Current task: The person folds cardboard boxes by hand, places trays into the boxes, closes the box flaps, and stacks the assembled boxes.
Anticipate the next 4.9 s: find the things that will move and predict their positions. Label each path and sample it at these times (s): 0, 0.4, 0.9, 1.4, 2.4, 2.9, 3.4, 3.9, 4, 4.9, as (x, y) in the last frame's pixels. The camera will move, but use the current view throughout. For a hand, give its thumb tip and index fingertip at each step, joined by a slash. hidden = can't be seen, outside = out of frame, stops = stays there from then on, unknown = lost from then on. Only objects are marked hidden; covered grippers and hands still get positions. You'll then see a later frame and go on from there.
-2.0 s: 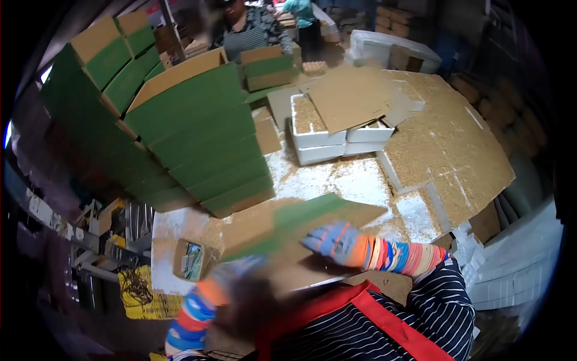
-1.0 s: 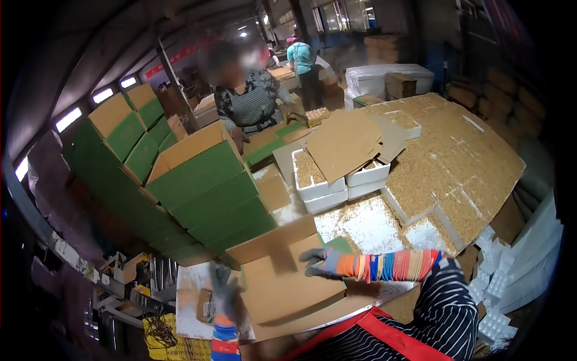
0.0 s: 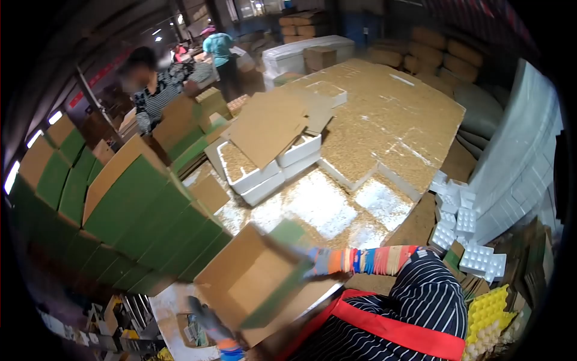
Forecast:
green and brown cardboard box: (254, 280) (258, 282) (253, 278) (272, 276) (268, 269) (268, 269) (268, 269) (268, 269) (268, 269) (267, 260)
white foam tray filled with husks: (350, 162) (351, 156) (339, 218) (286, 183) (259, 283) (269, 273) (271, 266) hidden hidden hidden
brown cardboard sheet: (267, 125) (267, 125) (267, 125) (267, 125) (267, 125) (267, 125) (264, 133) (258, 260) (258, 259) (259, 271)
left hand: (220, 311)/(202, 299) (210, 300)/(194, 289) (221, 300)/(217, 288) (231, 287)/(219, 276) (193, 308)/(176, 307) (177, 322)/(176, 326) (247, 271)/(225, 255) (261, 283)/(241, 260) (270, 281)/(256, 258) (244, 285)/(238, 274)
right hand: (304, 281)/(290, 245) (345, 187)/(345, 178) (344, 209)/(351, 193) (311, 156)/(296, 152) (281, 260)/(265, 252) (288, 267)/(280, 259) (273, 169)/(265, 164) (302, 260)/(295, 262) (304, 258)/(297, 260) (297, 232)/(288, 226)

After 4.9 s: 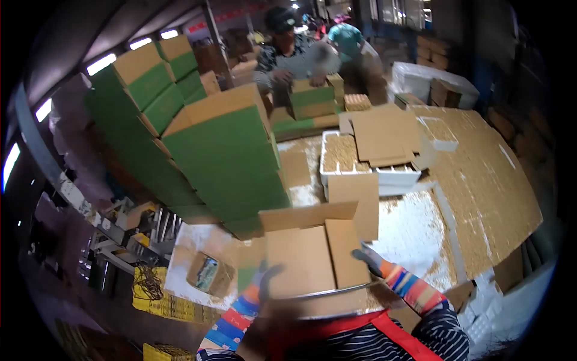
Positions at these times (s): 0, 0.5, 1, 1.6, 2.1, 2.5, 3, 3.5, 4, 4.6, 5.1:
green and brown cardboard box: (314, 257) (326, 65) (207, 102) stops
green and brown cardboard box: hidden (297, 273) (297, 273) (297, 273) (303, 277) (306, 275) (293, 270) (263, 281) (272, 281) (275, 277) (297, 268)
brown cardboard sheet: (355, 200) (355, 200) (355, 200) (357, 208) (402, 235) stops
left hand: (279, 265)/(280, 253) (168, 152)/(162, 143) (170, 166)/(171, 160) (326, 318)/(332, 292) (292, 319)/(293, 295) (254, 299)/(268, 285) (248, 276)/(250, 247) (234, 279)/(244, 269) (249, 294)/(219, 267) (243, 286)/(236, 274) (257, 259)/(252, 239)
right hand: (354, 248)/(349, 238) (364, 83)/(351, 84) (271, 94)/(274, 95) (375, 231)/(378, 227) (369, 263)/(381, 240) (329, 277)/(324, 267) (322, 280)/(318, 267) (310, 321)/(287, 301) (292, 276)/(276, 256) (328, 272)/(326, 241) (384, 234)/(385, 224)

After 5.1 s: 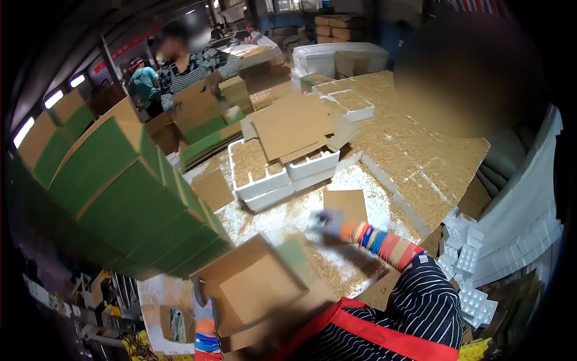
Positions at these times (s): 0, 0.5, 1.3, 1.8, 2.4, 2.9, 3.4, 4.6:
green and brown cardboard box: (251, 291) (245, 292) (249, 290) (272, 295) (268, 284) (265, 278) stops
white foam tray filled with husks: (311, 163) (311, 167) (317, 158) (264, 214) (263, 281) (267, 277) stops
left hand: (209, 298)/(196, 281) (209, 295)/(199, 281) (207, 299)/(203, 282) (223, 288)/(213, 268) (211, 280)/(208, 269) (264, 291)/(262, 273) (295, 268)/(296, 258) (190, 308)/(178, 297)
right hand: (321, 228)/(318, 217) (337, 153)/(336, 147) (332, 156)/(330, 160) (303, 192)/(289, 191) (259, 263)/(255, 254) (315, 235)/(312, 220) (325, 260)/(317, 236) (283, 238)/(282, 210)

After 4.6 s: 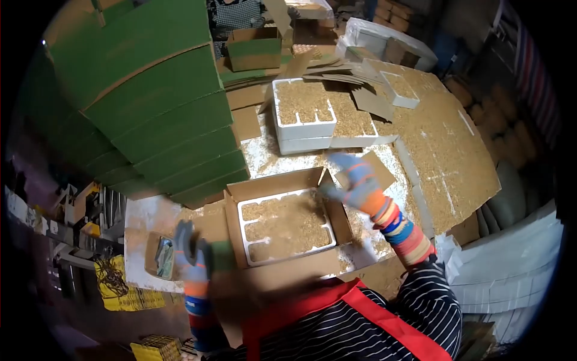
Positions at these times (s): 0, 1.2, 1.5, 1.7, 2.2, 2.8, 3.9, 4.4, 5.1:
green and brown cardboard box: (287, 226) (287, 226) (287, 226) (287, 226) (287, 226) (288, 222) (360, 42) (121, 13) (111, 29)
green and brown cardboard box: hidden hidden hidden hidden hidden hidden (263, 243) (263, 243) (276, 236)
brown cardboard sheet: (374, 173) (363, 179) (386, 176) (363, 134) (292, 206) (299, 224) hidden hidden hidden
left hand: (195, 243)/(185, 226) (152, 254)/(143, 256) (134, 244)/(131, 236) (264, 227)/(264, 204) (215, 229)/(218, 229) (246, 241)/(246, 229) (97, 99)/(70, 93) (85, 97)/(81, 90) (232, 265)/(217, 258)
right hand: (332, 187)/(338, 158) (370, 194)/(367, 194) (393, 191)/(394, 185) (375, 173)/(380, 158) (304, 239)/(295, 230) (344, 213)/(333, 205) (393, 82)/(373, 72) outside (289, 275)/(279, 243)

